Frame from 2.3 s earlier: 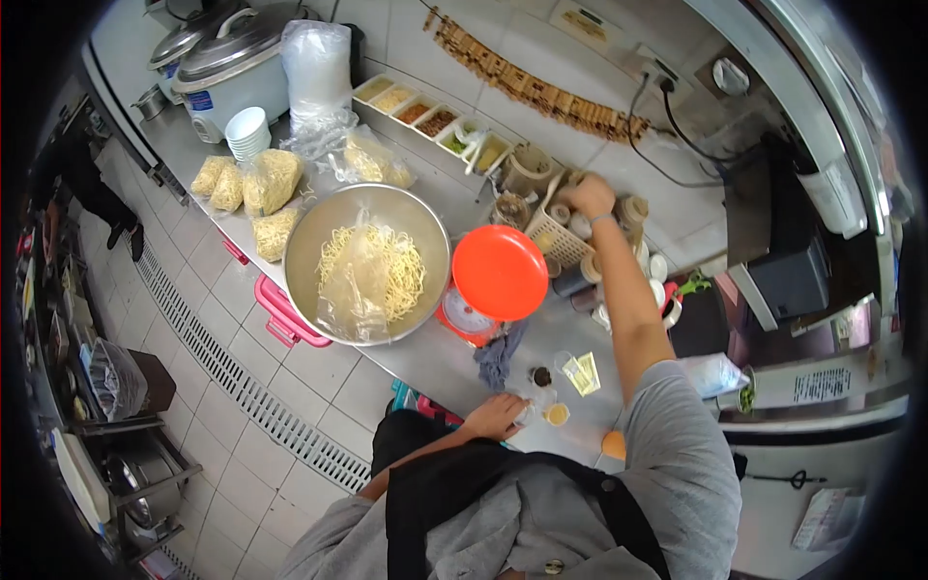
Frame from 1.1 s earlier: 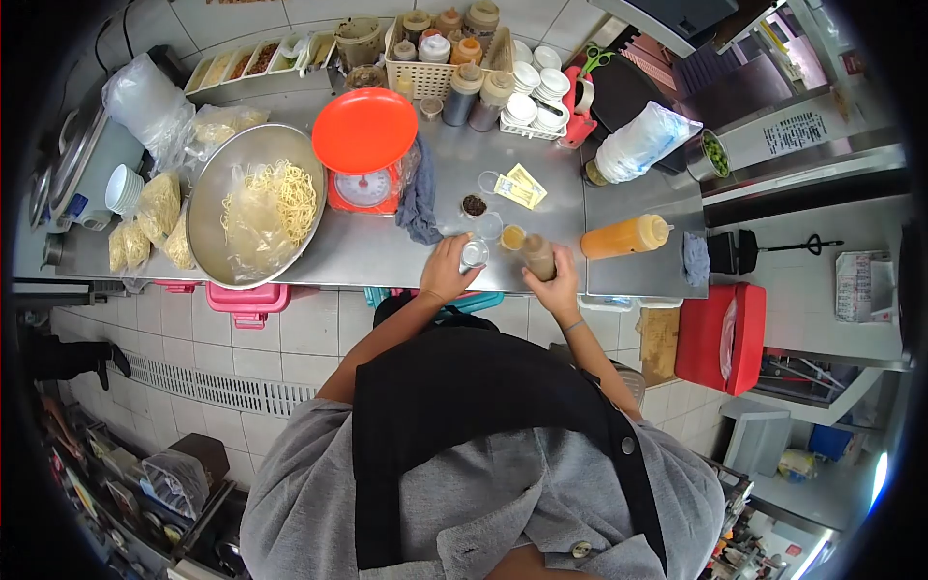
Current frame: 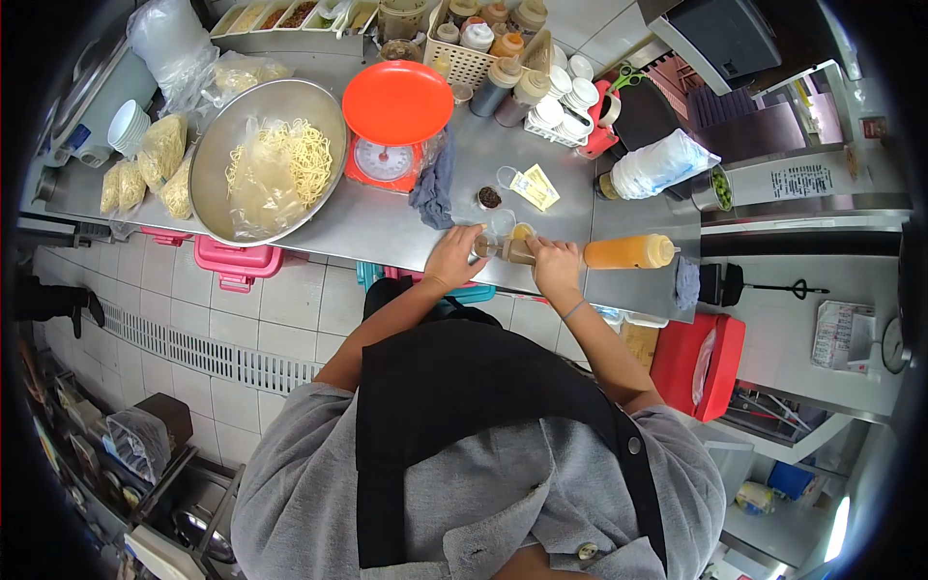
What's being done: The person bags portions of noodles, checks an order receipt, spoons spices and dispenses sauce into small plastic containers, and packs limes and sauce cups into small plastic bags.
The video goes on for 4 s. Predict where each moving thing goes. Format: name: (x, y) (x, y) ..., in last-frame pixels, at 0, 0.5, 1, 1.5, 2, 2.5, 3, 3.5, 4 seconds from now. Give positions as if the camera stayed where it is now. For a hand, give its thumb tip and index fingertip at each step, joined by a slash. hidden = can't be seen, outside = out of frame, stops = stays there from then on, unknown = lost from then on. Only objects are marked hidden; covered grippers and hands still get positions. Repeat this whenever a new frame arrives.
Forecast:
small brown squeeze bottle: (513, 249) (516, 255) (576, 233) (578, 222) stops
small cup of brown sauce: (480, 245) (481, 245) (482, 246) (477, 247) (473, 246) (473, 245) (465, 244) (460, 245) (454, 221)
clear round cup lid: (502, 220) (502, 220) (502, 220) (502, 220) (483, 241) (477, 242) (468, 241) (461, 242) (454, 220)
left hand: (486, 255)/(481, 223) (486, 255)/(481, 222) (494, 259)/(485, 222) (487, 254)/(481, 223) (482, 257)/(476, 221) (485, 257)/(476, 220) (485, 256)/(468, 215) (467, 246)/(448, 216) (461, 226)/(452, 211)
right hand: (540, 252)/(532, 237) (537, 266)/(531, 244) (556, 231)/(580, 221) (518, 252)/(517, 253) (491, 228)/(489, 229) (491, 212)/(501, 207) (480, 213)/(484, 200) (481, 211)/(483, 201) (462, 203)/(473, 195)

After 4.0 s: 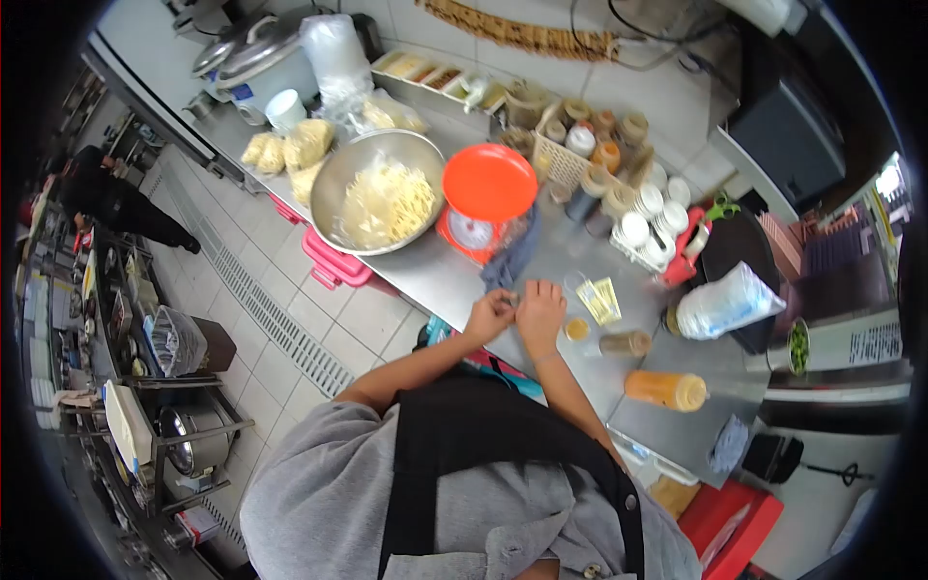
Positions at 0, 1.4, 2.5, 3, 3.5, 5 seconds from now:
small cup of brown sauce: (509, 303) (529, 328) stops
small cup of dark chili paste: (551, 293) (551, 293) (551, 293) (551, 293) (555, 295) (555, 367)
clear round cup lid: (509, 302) (529, 328) stops
clear round cup lid: (574, 283) (574, 283) (574, 283) (574, 283) (574, 283) (557, 367)
small clear plastic bag: hidden (741, 283) (581, 359) (546, 384) (541, 410) (557, 401)
left hand: (514, 310)/(512, 294) (414, 213)/(422, 205) (563, 368)/(570, 350) (523, 353)/(533, 305) (559, 302)/(566, 268) (550, 380)/(573, 346)
right hand: (518, 288)/(530, 284) (749, 278)/(761, 271) (544, 413)/(609, 370) (543, 383)/(560, 367) (542, 409)/(549, 420) (571, 359)/(576, 364)

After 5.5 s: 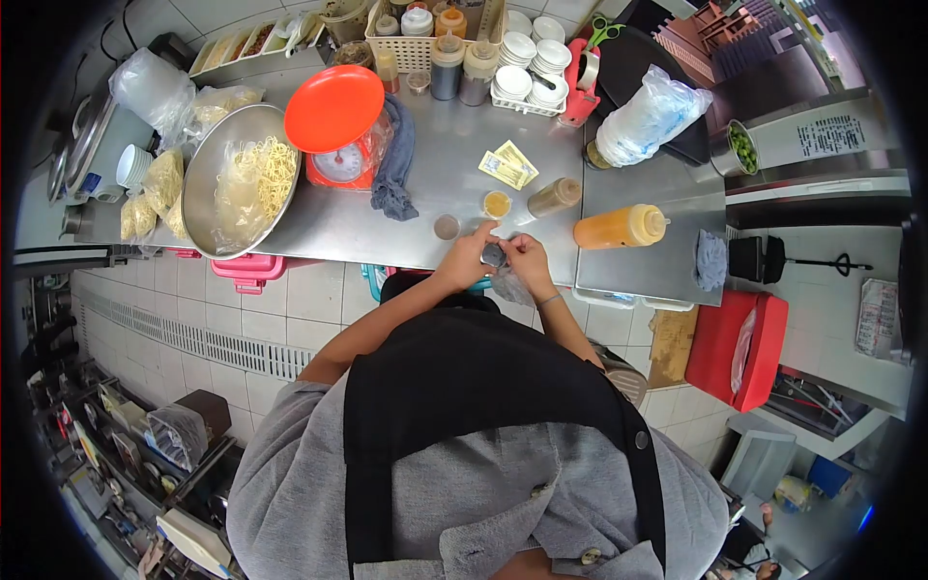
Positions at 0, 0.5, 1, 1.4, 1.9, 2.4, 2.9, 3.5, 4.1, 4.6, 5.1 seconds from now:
small cup of dark chili paste: (493, 254) (502, 253) (510, 251) (511, 252) (514, 254) (521, 251) (520, 241) stops
clear round cup lid: (493, 252) (502, 252) (510, 250) (511, 251) (514, 252) (521, 250) (520, 241) stops
small clear plastic bag: (512, 286) (513, 294) (515, 295) (518, 296) (522, 293) (524, 289) (542, 308) (528, 253) (495, 218) (468, 236) (367, 198)
left hand: (495, 267)/(497, 220) (502, 267)/(506, 221) (504, 258)/(507, 223) (501, 242)/(505, 215) (510, 246)/(520, 220) (515, 261)/(527, 229) (415, 196)/(410, 172) (477, 229)/(462, 185) (464, 243)/(467, 196) (449, 210)/(455, 178) (351, 201)/(349, 180)
right hand: (500, 238)/(505, 246) (509, 247)/(511, 247) (514, 247)/(518, 242) (513, 248)/(517, 242) (520, 241)/(518, 242) (522, 241)/(521, 235) (548, 261)/(544, 255) (569, 209)/(546, 207) (540, 222)/(547, 202) (504, 241)/(491, 234) (716, 214)/(724, 192)

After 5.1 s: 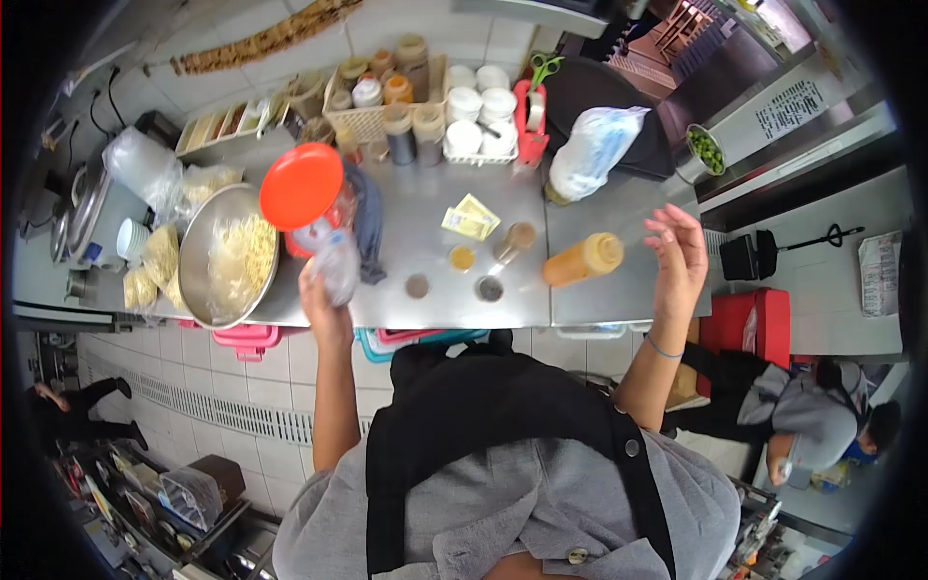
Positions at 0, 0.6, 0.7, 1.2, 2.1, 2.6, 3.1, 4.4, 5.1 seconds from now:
small clear plastic bag: (335, 268) (438, 238) (431, 233) (467, 186) (429, 218) (398, 265) (416, 252) (398, 269) (452, 241)
bundle of plastic bags on a bottle: (593, 152) (589, 131) (597, 131) (679, 159) stops
left hand: (320, 272)/(317, 253) (421, 239)/(415, 222) (416, 236)/(410, 220) (452, 187)/(450, 178) (414, 227)/(408, 210) (380, 270)/(384, 250) (395, 258)/(399, 240) (378, 276)/(378, 251) (433, 242)/(434, 217)
right hand: (658, 226)/(665, 202) (586, 140)/(619, 116) (596, 137)/(622, 120) (674, 152)/(700, 155) outside outside outside (684, 251)/(710, 248) (688, 250)/(693, 254)

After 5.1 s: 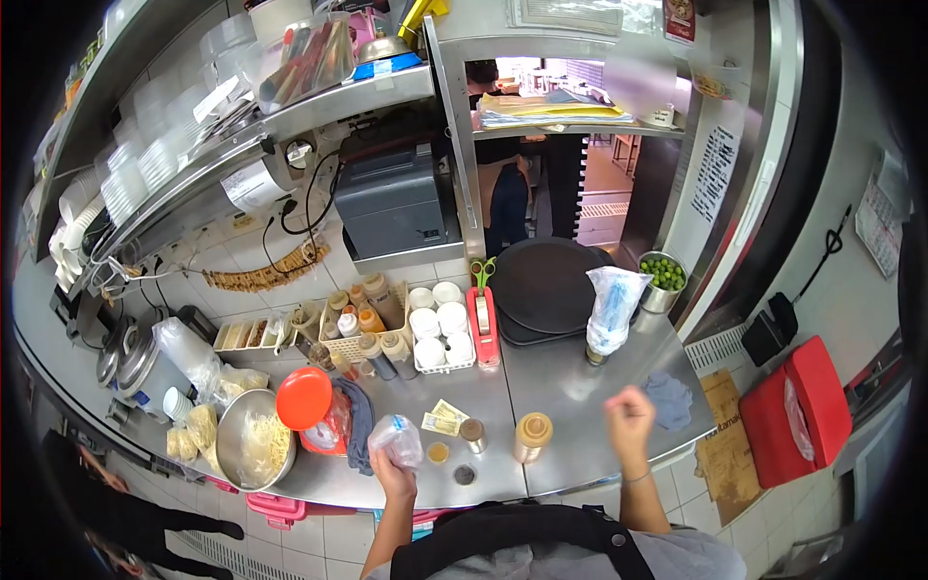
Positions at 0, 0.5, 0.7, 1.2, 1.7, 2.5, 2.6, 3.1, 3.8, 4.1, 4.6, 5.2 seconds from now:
small cup of brown sauce: (405, 475) (405, 475) (405, 475) (405, 475) (405, 475) (405, 475) (405, 475) (405, 475) (405, 475) (405, 475) (415, 466) (470, 478)
small cup of dark chili paste: (464, 474) (464, 474) (464, 474) (464, 474) (457, 472) (461, 484) (467, 485) (456, 492) hidden hidden hidden hidden
small cup of yellow sauce: (438, 452) (438, 452) (438, 452) (438, 452) (438, 452) (438, 452) (438, 452) (433, 452) (465, 483) (466, 485) (464, 482) hidden
clear round cup lid: (404, 475) (404, 475) (404, 475) (404, 475) (404, 475) (404, 475) (404, 475) (404, 475) (404, 475) (404, 475) (414, 466) (470, 478)
clear round cup lid: (464, 474) (464, 474) (464, 474) (464, 474) (456, 472) (456, 483) (456, 484) (456, 492) hidden hidden hidden hidden
small clear plastic bag: (396, 441) (434, 486) (430, 485) (428, 499) (376, 500) (454, 498) (460, 501) (457, 498) (459, 497) (456, 491) (469, 482) (468, 487)
left hand: (383, 442)/(384, 424) (430, 507)/(402, 468) (428, 503)/(403, 469) (406, 507)/(409, 496) (385, 512)/(358, 481) (465, 500)/(437, 455) (469, 501)/(444, 456) (428, 490)/(393, 469) (451, 489)/(432, 455) (450, 485)/(431, 454) (422, 472)/(397, 440) (469, 488)/(455, 450)
right hand: (597, 404)/(607, 404) (460, 473)/(460, 445) (455, 480)/(457, 451) (459, 493)/(450, 479) (449, 491)/(452, 466) (462, 489)/(454, 466) (469, 488)/(462, 466) (434, 453)/(429, 443) (460, 493)/(461, 476) (462, 486)/(462, 466) (486, 471)/(485, 451) (468, 461)/(468, 439)

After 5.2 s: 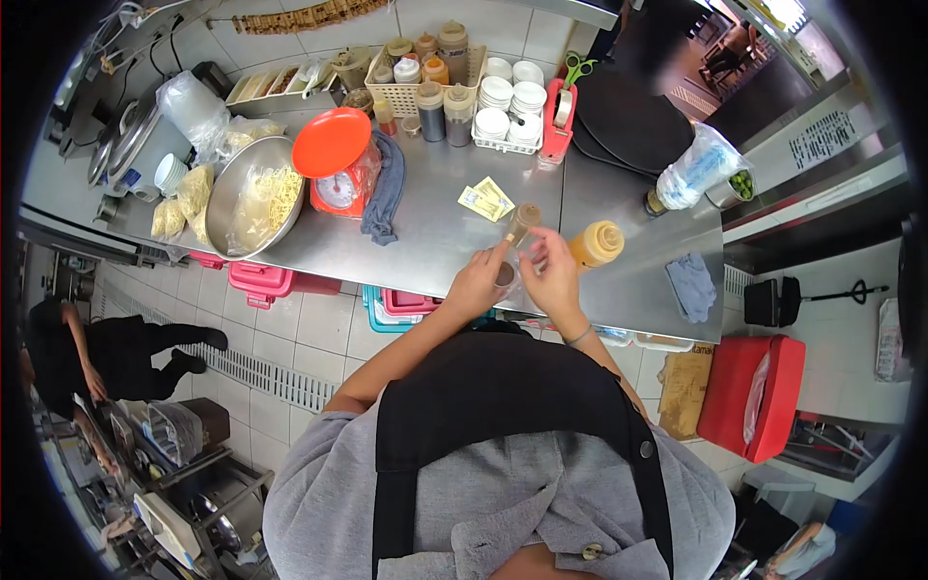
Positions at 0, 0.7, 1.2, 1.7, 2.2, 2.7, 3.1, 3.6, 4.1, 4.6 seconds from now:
small brown squeeze bottle: (522, 223) (527, 217) (547, 203) stops
yellow and white sachets: (486, 199) (486, 199) (486, 199) (475, 199) (519, 250) (517, 250) hidden hidden hidden (509, 260)
left hand: (502, 285)/(505, 234) (480, 288)/(466, 238) (429, 311)/(396, 277) (461, 291)/(440, 249) (508, 257)/(522, 228) (511, 237)/(524, 217) (516, 241)/(529, 224) (521, 240)/(531, 223) (516, 241)/(522, 224) (508, 267)/(500, 242)
right hand: (525, 251)/(535, 224) (533, 198)/(543, 178) (473, 186)/(494, 158) (483, 206)/(491, 198) (525, 259)/(529, 253) (522, 259)/(521, 253) (520, 262)/(522, 261) (518, 263)/(522, 261) (522, 268)/(527, 250) (504, 273)/(514, 258)

